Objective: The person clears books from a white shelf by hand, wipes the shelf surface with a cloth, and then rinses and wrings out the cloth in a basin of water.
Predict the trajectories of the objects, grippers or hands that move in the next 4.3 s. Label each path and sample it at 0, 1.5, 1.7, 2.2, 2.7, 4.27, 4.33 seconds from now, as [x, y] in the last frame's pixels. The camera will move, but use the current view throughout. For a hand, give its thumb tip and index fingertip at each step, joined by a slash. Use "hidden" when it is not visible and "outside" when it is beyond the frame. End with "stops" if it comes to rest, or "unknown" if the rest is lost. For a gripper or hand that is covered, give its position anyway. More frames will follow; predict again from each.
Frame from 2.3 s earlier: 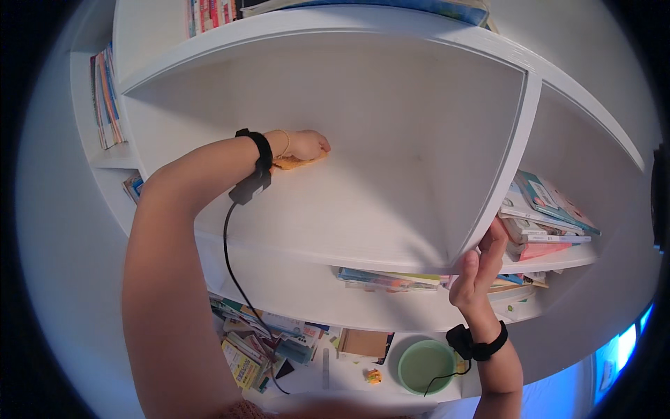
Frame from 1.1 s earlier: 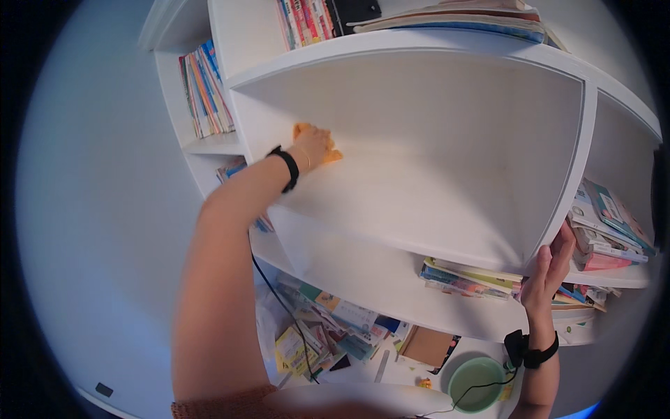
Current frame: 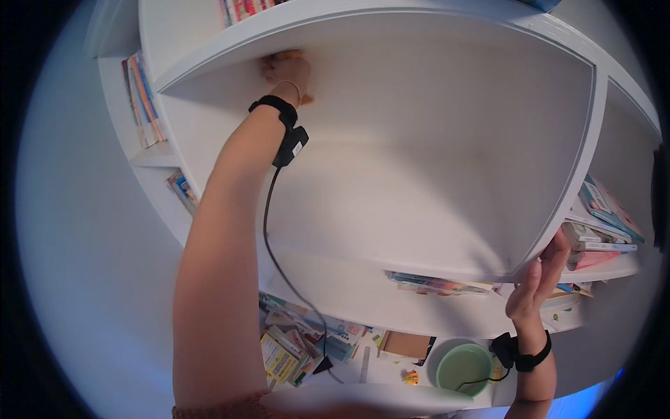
orange cloth: [291, 75] [388, 134] [492, 94] [542, 87] [490, 164] [379, 375] [393, 386]
left hand: [301, 75]/[300, 66] [391, 127]/[392, 130] [501, 69]/[507, 66] [538, 109]/[546, 103] [511, 181]/[505, 180] [347, 366]/[365, 359] [343, 362]/[362, 355]
right hand: [539, 261]/[553, 222] [530, 260]/[555, 220] [530, 259]/[553, 221] [536, 256]/[550, 217] [542, 249]/[547, 214] [406, 381]/[401, 375] [417, 381]/[407, 373]

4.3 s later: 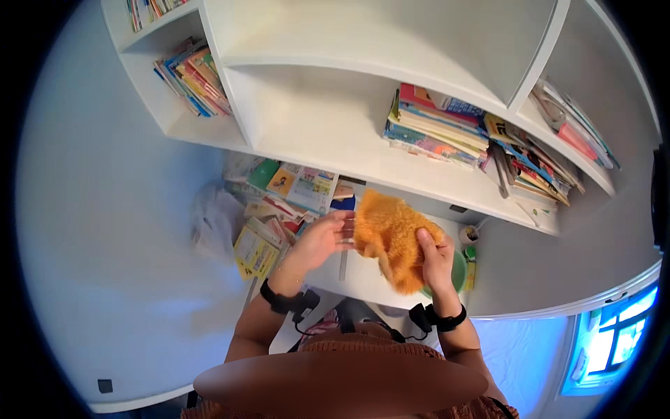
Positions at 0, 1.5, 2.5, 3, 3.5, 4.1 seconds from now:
orange cloth: [396, 239] [283, 53] [245, 60] [262, 71] [336, 30] [270, 53]
left hand: [340, 217]/[356, 213] [246, 76]/[230, 67] [254, 76]/[238, 62] stops
right hand: [420, 230]/[409, 224] [281, 81]/[279, 49] [221, 120]/[243, 70] [251, 55]/[263, 50] [310, 24]/[313, 27] [281, 57]/[255, 50]

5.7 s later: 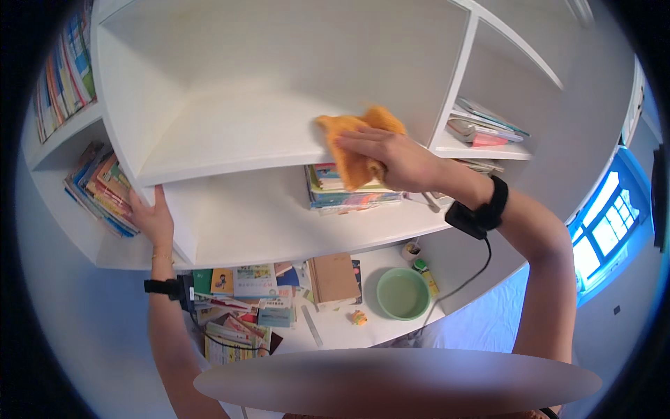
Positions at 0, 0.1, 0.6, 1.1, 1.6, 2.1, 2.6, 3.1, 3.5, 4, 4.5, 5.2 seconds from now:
orange cloth: [359, 145] [387, 141] [366, 108] [393, 145] [424, 191] [453, 242] [481, 268] [493, 287] [498, 273] [540, 160] [510, 157] [507, 152]
stack of textbooks with teal top cover: [484, 125] [484, 125] [484, 125] [484, 125] [484, 125] [484, 125] [484, 125] [484, 125] [484, 125] [484, 125] [459, 118] [458, 114]
left hand: [157, 183]/[139, 178] [156, 185]/[138, 179] [156, 185]/[139, 180] [159, 177]/[141, 172] [145, 170]/[115, 166] [148, 178]/[120, 172] [343, 195]/[348, 145] [411, 153]/[410, 108] [408, 142]/[405, 95] [412, 139]/[396, 100] [412, 143]/[400, 104] [407, 135]/[398, 98]
right hand: [378, 164]/[344, 141] [392, 161]/[365, 139] [335, 96]/[342, 100] [337, 100]/[344, 110] [367, 142]/[370, 138] [475, 212]/[458, 216] [509, 251]/[492, 244] [522, 271]/[512, 262] [530, 251]/[514, 244] [510, 141]/[511, 115] [493, 137]/[482, 108] [481, 135]/[472, 101]

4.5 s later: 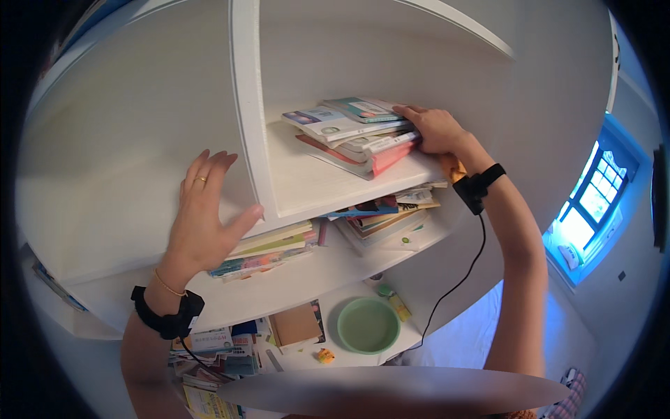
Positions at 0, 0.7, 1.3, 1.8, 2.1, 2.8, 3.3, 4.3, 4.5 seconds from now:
orange cloth: [451, 166] [441, 163] [419, 148] [424, 143] [467, 206] [487, 329] [416, 339] [451, 341] [465, 304]
stack of textbooks with teal top cover: [356, 135] [346, 132] [331, 123] [337, 103] [365, 149] [402, 356] [367, 381] [294, 320] [294, 320]
left hand: [252, 210]/[229, 159] [242, 200]/[221, 153] [238, 202]/[217, 152] [224, 194]/[210, 156] [309, 272]/[340, 249] [363, 342]/[380, 345] [336, 385]/[348, 393] [314, 311]/[323, 277] [233, 216]/[239, 169]
right hand: [421, 143]/[398, 109] [397, 148]/[376, 104] [373, 134]/[348, 86] [387, 116]/[389, 90] [435, 167]/[437, 132] [454, 362]/[458, 364] [412, 370]/[402, 366] [439, 319]/[445, 316] [489, 273]/[482, 258]

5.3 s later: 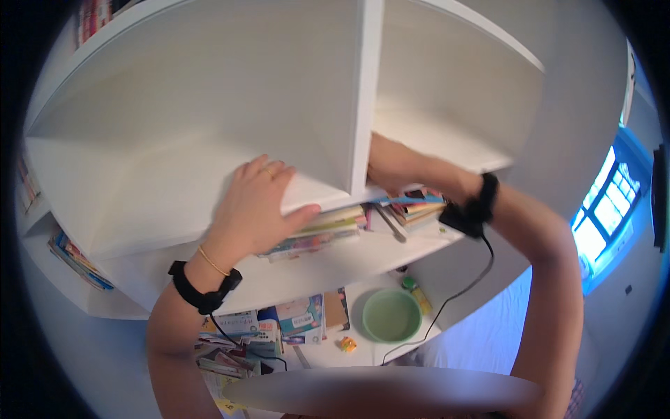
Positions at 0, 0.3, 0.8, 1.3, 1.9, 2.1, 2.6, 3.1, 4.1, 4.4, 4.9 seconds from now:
orange cloth: [370, 173] [362, 155] [437, 141] [468, 143] [395, 145] [356, 158] [351, 164] [371, 167] [397, 122] [365, 128] [350, 145]
right hand: [357, 167]/[341, 155] [355, 169]/[347, 159] [438, 154]/[431, 145] [475, 149]/[466, 139] [403, 175]/[381, 148] [365, 201]/[342, 163] [349, 162]/[344, 164] [366, 159]/[354, 161] [390, 120]/[382, 122] [362, 128]/[359, 130] [332, 139]/[323, 140]

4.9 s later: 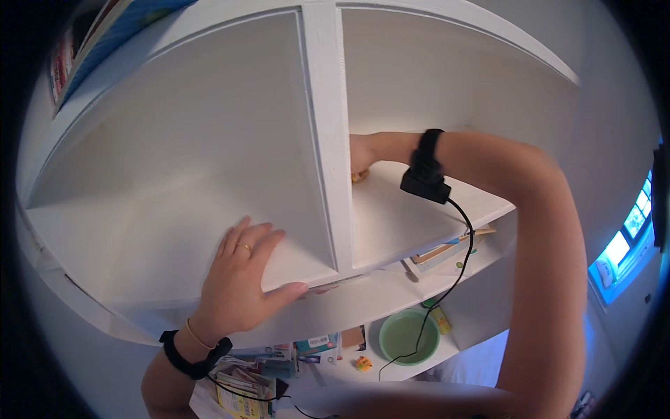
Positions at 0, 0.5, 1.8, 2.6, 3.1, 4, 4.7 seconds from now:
orange cloth: [359, 176] [427, 94] [463, 134] [507, 170] [489, 154] [488, 153] [465, 131]
right hand: [337, 171]/[329, 171] [420, 68]/[416, 71] [462, 148]/[460, 139] [513, 184]/[503, 170] [481, 163]/[480, 149] [483, 160]/[489, 167] [462, 138]/[469, 140]

